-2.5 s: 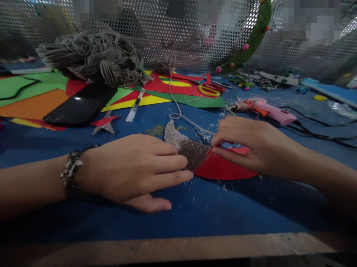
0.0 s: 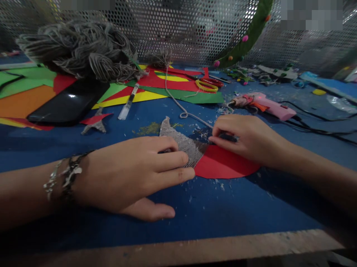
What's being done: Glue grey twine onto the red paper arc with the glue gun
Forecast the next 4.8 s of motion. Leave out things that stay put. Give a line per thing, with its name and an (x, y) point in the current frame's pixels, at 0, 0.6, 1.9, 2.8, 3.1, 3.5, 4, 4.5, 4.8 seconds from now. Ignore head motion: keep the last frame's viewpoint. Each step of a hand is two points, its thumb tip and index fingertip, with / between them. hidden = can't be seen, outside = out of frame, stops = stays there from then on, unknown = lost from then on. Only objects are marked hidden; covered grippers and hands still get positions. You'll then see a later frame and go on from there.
left hand: (181, 205)/(192, 179) (180, 212)/(192, 177) (179, 212)/(192, 177) (180, 212)/(191, 176) (179, 214)/(191, 178) (179, 214)/(191, 178) (179, 203)/(190, 177) (181, 194)/(190, 178) (180, 193)/(189, 179)
right hand: (211, 138)/(218, 144) (211, 137)/(217, 144) (205, 141)/(205, 141) (198, 152)/(195, 152) (200, 151)/(196, 152) (204, 145)/(201, 147) (214, 129)/(208, 136) (238, 114)/(225, 123) (221, 128)/(214, 135)

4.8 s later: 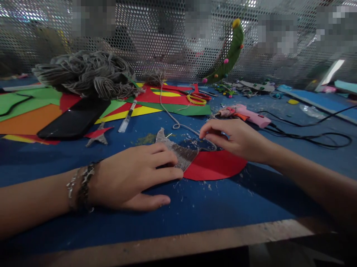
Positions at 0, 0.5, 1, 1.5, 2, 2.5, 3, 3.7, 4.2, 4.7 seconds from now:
left hand: (171, 192)/(180, 180) (172, 192)/(181, 180) (174, 196)/(181, 179) (173, 195)/(180, 180) (174, 193)/(181, 180) (176, 194)/(183, 168) (194, 173)/(196, 156) (190, 173)/(193, 157) (190, 162)/(197, 149) (190, 166)/(199, 153)
right hand: (205, 137)/(201, 142) (200, 148)/(204, 152) (198, 142)/(200, 145) (197, 147)/(201, 148) (196, 147)/(202, 149) (196, 146)/(201, 149) (198, 145)/(200, 149) (198, 145)/(202, 148) (199, 140)/(202, 141) (212, 125)/(206, 125)

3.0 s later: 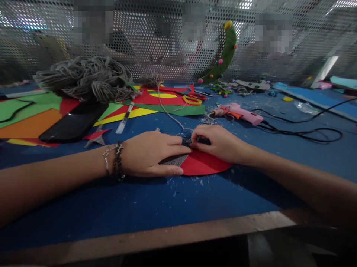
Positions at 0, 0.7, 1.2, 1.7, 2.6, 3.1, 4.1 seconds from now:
pink glue gun: (240, 113) (240, 113) (240, 113) (240, 113) (240, 113) (237, 110) (256, 88)
left hand: (186, 169)/(190, 154) (181, 168)/(187, 155) (182, 159)/(190, 147) (182, 163)/(193, 151) (178, 158)/(191, 150) (176, 154)/(183, 150) (177, 153)/(182, 148)
right hand: (191, 143)/(194, 147) (191, 143)/(196, 146) (191, 138)/(194, 139) (204, 124)/(198, 123) (246, 99)/(237, 102) (236, 119)/(248, 121) (260, 100)/(257, 102)

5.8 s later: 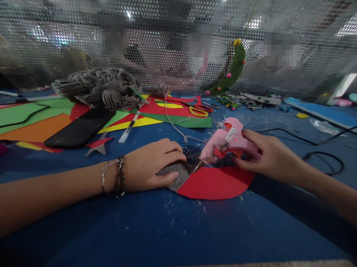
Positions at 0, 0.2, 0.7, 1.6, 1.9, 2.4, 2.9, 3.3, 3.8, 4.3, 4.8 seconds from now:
pink glue gun: (230, 140) (228, 140) (228, 140) (233, 131) (251, 117) (255, 129) stops
left hand: (177, 172)/(184, 165) (177, 171)/(184, 165) (177, 172)/(185, 165) (176, 171)/(184, 166) (175, 171)/(189, 156) (175, 172)/(190, 158) (175, 167)/(187, 177) (178, 172)/(189, 176) (177, 170)/(189, 175) (176, 171)/(188, 177) (177, 174)/(187, 178)
right hand: (231, 157)/(246, 151) (231, 159)/(244, 151) (234, 157)/(244, 151) (238, 147)/(251, 145) (247, 132)/(269, 133) (260, 124)/(262, 127) (196, 156)/(186, 165) (188, 159)/(185, 160) (199, 158)/(198, 161) (200, 162)/(203, 164) (200, 157)/(202, 158)

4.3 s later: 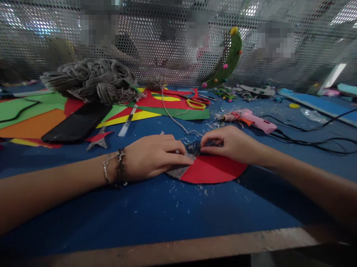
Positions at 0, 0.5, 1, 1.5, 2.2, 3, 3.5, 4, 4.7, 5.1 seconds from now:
red paper arc partly wrapped in twine: (202, 169) (200, 170) (199, 170) (202, 169) (201, 167) (226, 109) (206, 103) (229, 109) (208, 143) (204, 148)
grey twine strand: (186, 131) (186, 132) (187, 132) (186, 131) (174, 124) (174, 124) (166, 121) (149, 102) (150, 126) (150, 126)
left hand: (179, 159)/(189, 165) (180, 162)/(188, 166) (179, 163)/(188, 169) (169, 160)/(185, 172) (174, 183)/(195, 137) (143, 90)/(160, 85) (187, 161)/(194, 147) (155, 120)/(146, 136) (169, 149)/(166, 151) (164, 138)/(174, 130)
right hand: (200, 150)/(203, 152) (200, 147)/(202, 148) (200, 146)/(201, 146) (200, 144)/(202, 141) (215, 187)/(201, 153) (231, 121)/(231, 137) (204, 113)/(208, 133) (230, 115)/(230, 121) (214, 135)/(208, 135) (245, 125)/(252, 124)

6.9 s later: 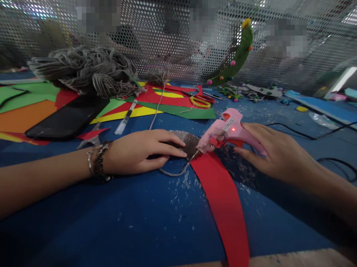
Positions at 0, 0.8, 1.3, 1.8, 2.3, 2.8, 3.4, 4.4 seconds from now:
pink glue gun: (228, 131) (229, 130) (235, 124) (237, 122) (239, 121) (233, 128) (238, 122) (254, 121)
left hand: (167, 156)/(185, 159) (168, 155)/(185, 158) (168, 155)/(185, 158) (168, 155)/(185, 158) (168, 156)/(186, 158) (168, 156)/(186, 158) (168, 155)/(186, 158) (169, 169)/(163, 169)
right hand: (232, 149)/(228, 135) (236, 147)/(233, 133) (240, 139)/(237, 127) (242, 137)/(239, 124) (244, 136)/(241, 124) (240, 143)/(234, 130) (243, 137)/(239, 123) (254, 126)/(260, 129)

